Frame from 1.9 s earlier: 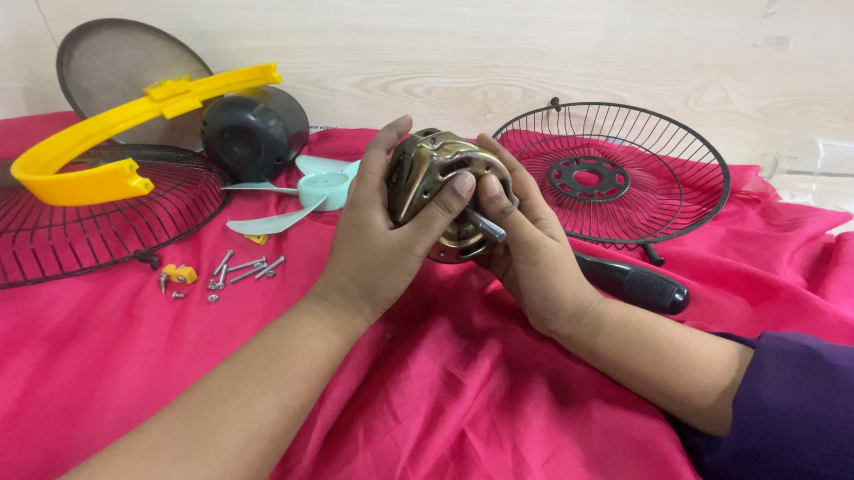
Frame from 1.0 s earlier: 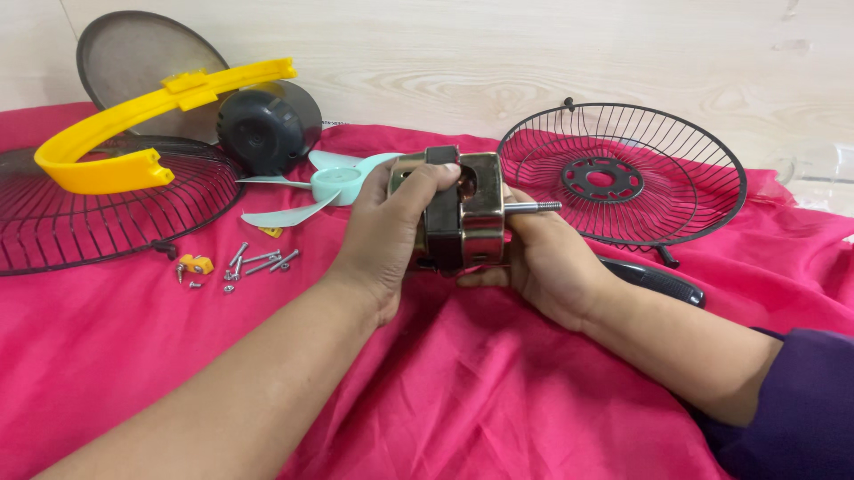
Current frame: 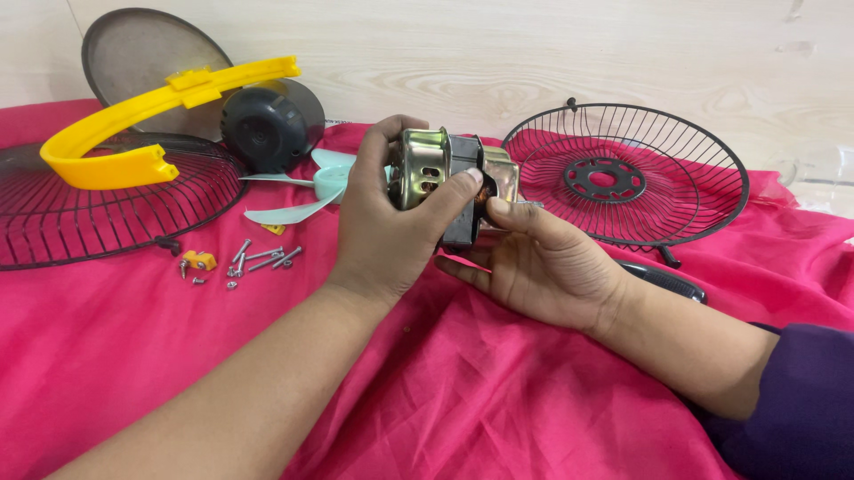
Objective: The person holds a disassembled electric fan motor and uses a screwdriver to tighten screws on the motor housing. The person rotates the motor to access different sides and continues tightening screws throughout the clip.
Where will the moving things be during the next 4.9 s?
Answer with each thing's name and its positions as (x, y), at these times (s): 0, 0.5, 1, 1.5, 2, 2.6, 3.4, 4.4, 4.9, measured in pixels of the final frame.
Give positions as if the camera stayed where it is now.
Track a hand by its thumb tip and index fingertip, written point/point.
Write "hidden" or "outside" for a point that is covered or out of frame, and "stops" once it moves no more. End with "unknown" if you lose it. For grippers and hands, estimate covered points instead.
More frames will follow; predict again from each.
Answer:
brass-colored fan motor: (454, 187) (456, 190) (453, 205) (447, 217) (440, 213) (445, 178) (437, 191) (437, 210) (441, 212)
left hand: (471, 178)/(429, 132) (476, 190)/(427, 127) (459, 171)/(414, 151) (437, 158)/(426, 181) (458, 177)/(455, 185) (426, 142)/(446, 155) (452, 160)/(451, 165) (458, 181)/(429, 187) (461, 198)/(400, 182)
right hand: (496, 203)/(460, 198) (500, 205)/(455, 196) (490, 206)/(466, 174) (504, 172)/(450, 166) (448, 212)/(482, 127) (498, 170)/(455, 174) (485, 194)/(460, 170) (481, 202)/(456, 174) (484, 198)/(463, 177)

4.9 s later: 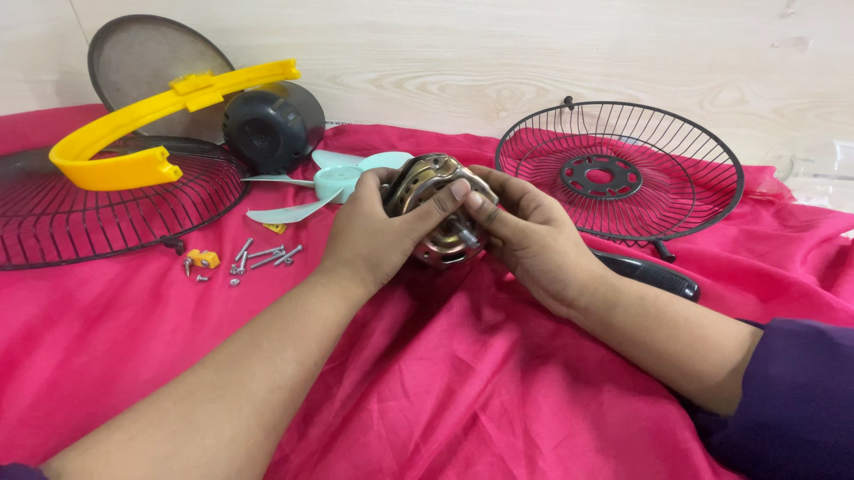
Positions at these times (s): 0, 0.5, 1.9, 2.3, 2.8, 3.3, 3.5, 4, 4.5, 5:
brass-colored fan motor: (438, 209) (447, 208) (447, 208) (428, 224) (437, 220) stops
long silver bolt: (288, 255) (288, 255) hidden hidden (409, 174) (431, 192) (410, 177) (411, 187) (415, 188) (419, 189)
left hand: (456, 195)/(397, 180) (462, 229)/(399, 198) (285, 263)/(288, 240) (303, 254)/(289, 246) (392, 161)/(381, 157) (417, 177)/(403, 176) (402, 170)/(391, 161) (407, 186)/(379, 202) (429, 200)/(420, 176) (414, 185)/(402, 159)
right hand: (479, 196)/(460, 174) (485, 191)/(469, 170) (493, 192)/(479, 163) (446, 267)/(436, 180) (492, 242)/(474, 177) (485, 243)/(474, 177) (485, 246)/(473, 178) (494, 249)/(475, 175) (493, 248)/(476, 175) (485, 247)/(475, 174)

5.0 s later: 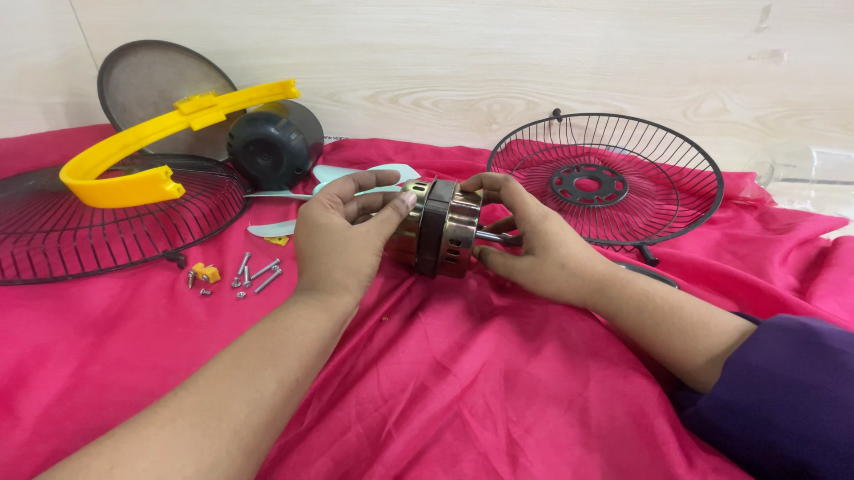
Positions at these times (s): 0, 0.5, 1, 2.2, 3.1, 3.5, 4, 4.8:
small silver nut: hidden hidden (300, 256) (290, 255) (370, 214) (441, 216) (468, 201) (449, 212)
left hand: (411, 197)/(400, 173) (413, 200)/(399, 192) (428, 198)/(413, 184) (293, 260)/(274, 251) (366, 223)/(361, 207) (435, 212)/(425, 193) (452, 178)/(433, 176) (439, 207)/(418, 199)
right hand: (482, 256)/(471, 185) (479, 257)/(468, 187) (480, 254)/(471, 186) (478, 255)/(465, 184) (475, 245)/(458, 192) (458, 244)/(446, 199) (478, 214)/(472, 191) (465, 228)/(456, 203)

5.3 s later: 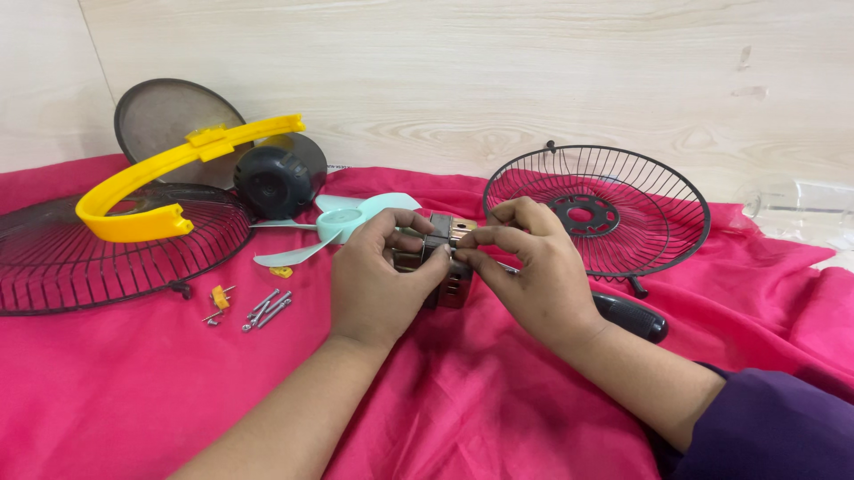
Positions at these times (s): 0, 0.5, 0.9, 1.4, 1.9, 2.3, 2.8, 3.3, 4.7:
brass-colored fan motor: (436, 263) (437, 261) (432, 262) (428, 268) (422, 272) (421, 273) (408, 276) (414, 278) (426, 285)
left hand: (443, 250)/(425, 229) (431, 235)/(421, 227) (403, 223)/(414, 209) (437, 264)/(409, 202) (456, 267)/(418, 221) (457, 262)/(429, 218) (440, 263)/(451, 236) (447, 241)/(443, 226) (456, 249)/(438, 227)
right hand: (468, 258)/(473, 237) (472, 259)/(479, 243) (467, 262)/(481, 263) (486, 248)/(476, 238) (457, 275)/(450, 227) (457, 276)/(453, 236) (489, 274)/(468, 254) (469, 268)/(464, 264) (475, 234)/(451, 230)

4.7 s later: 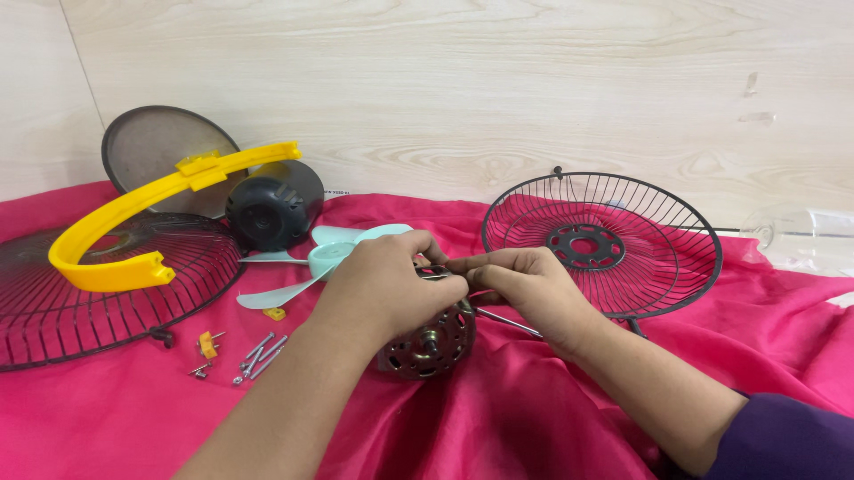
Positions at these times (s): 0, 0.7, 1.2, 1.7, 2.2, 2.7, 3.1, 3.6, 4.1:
brass-colored fan motor: (424, 327) (425, 329) (428, 321) (429, 313) (434, 318) (436, 315) stops
black-handled screwdriver: (534, 332) (602, 360) (609, 348) (618, 341) (597, 344) (607, 334) (604, 328) (608, 318) (617, 328)
left hand: (456, 291)/(438, 265) (456, 288)/(424, 262) (457, 277)/(428, 257) (460, 272)/(429, 262) (454, 269)/(428, 258) (450, 258)/(432, 261) (447, 255)/(431, 258) (433, 249)/(429, 261) (459, 264)/(431, 258)
right hand: (477, 272)/(451, 266) (545, 361)/(534, 327) (595, 373)/(576, 323) (591, 341)/(579, 317) (588, 367)/(576, 314) (606, 333)/(601, 318) (602, 353)/(604, 312) (610, 333)/(617, 315) (626, 340)/(635, 322)

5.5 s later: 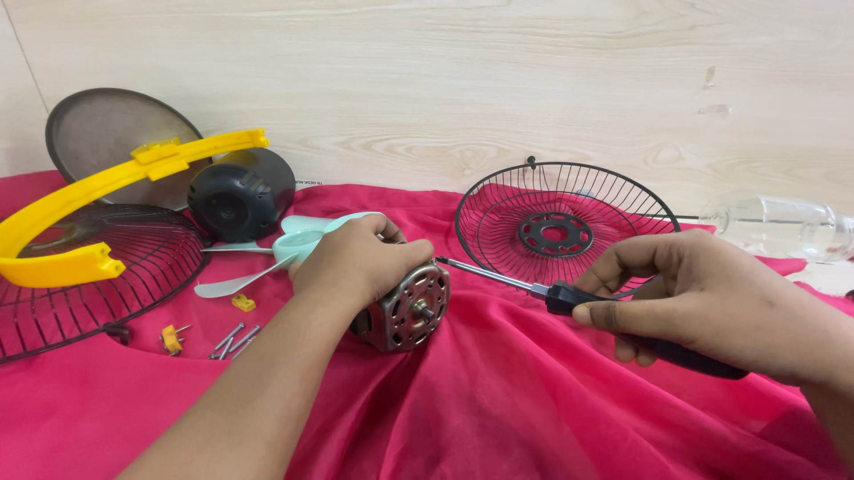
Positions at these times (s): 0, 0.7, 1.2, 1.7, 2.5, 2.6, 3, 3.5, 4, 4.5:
brass-colored fan motor: (403, 301) (397, 294) (396, 291) (395, 293) (394, 295) (395, 291) (385, 295) (366, 297) stops
black-handled screwdriver: (579, 304) (564, 309) (558, 308) (558, 311) (553, 311) (553, 317) (544, 291) (529, 295) (521, 304) (527, 299)
left hand: (425, 253)/(395, 249) (420, 250)/(391, 246) (419, 248)/(390, 244) (416, 251)/(389, 244) (413, 248)/(386, 241) (408, 247)/(384, 241) (391, 237)/(380, 240) (389, 249)/(363, 250) (383, 255)/(356, 251) (381, 251)/(355, 248)
right hand: (580, 310)/(593, 305) (563, 316)/(573, 310) (557, 316)/(569, 309) (551, 316)/(566, 317) (554, 320)/(564, 314) (533, 332)/(532, 290) (541, 309)/(542, 288) (529, 315)/(522, 291) (511, 319)/(512, 298) (519, 301)/(519, 291)

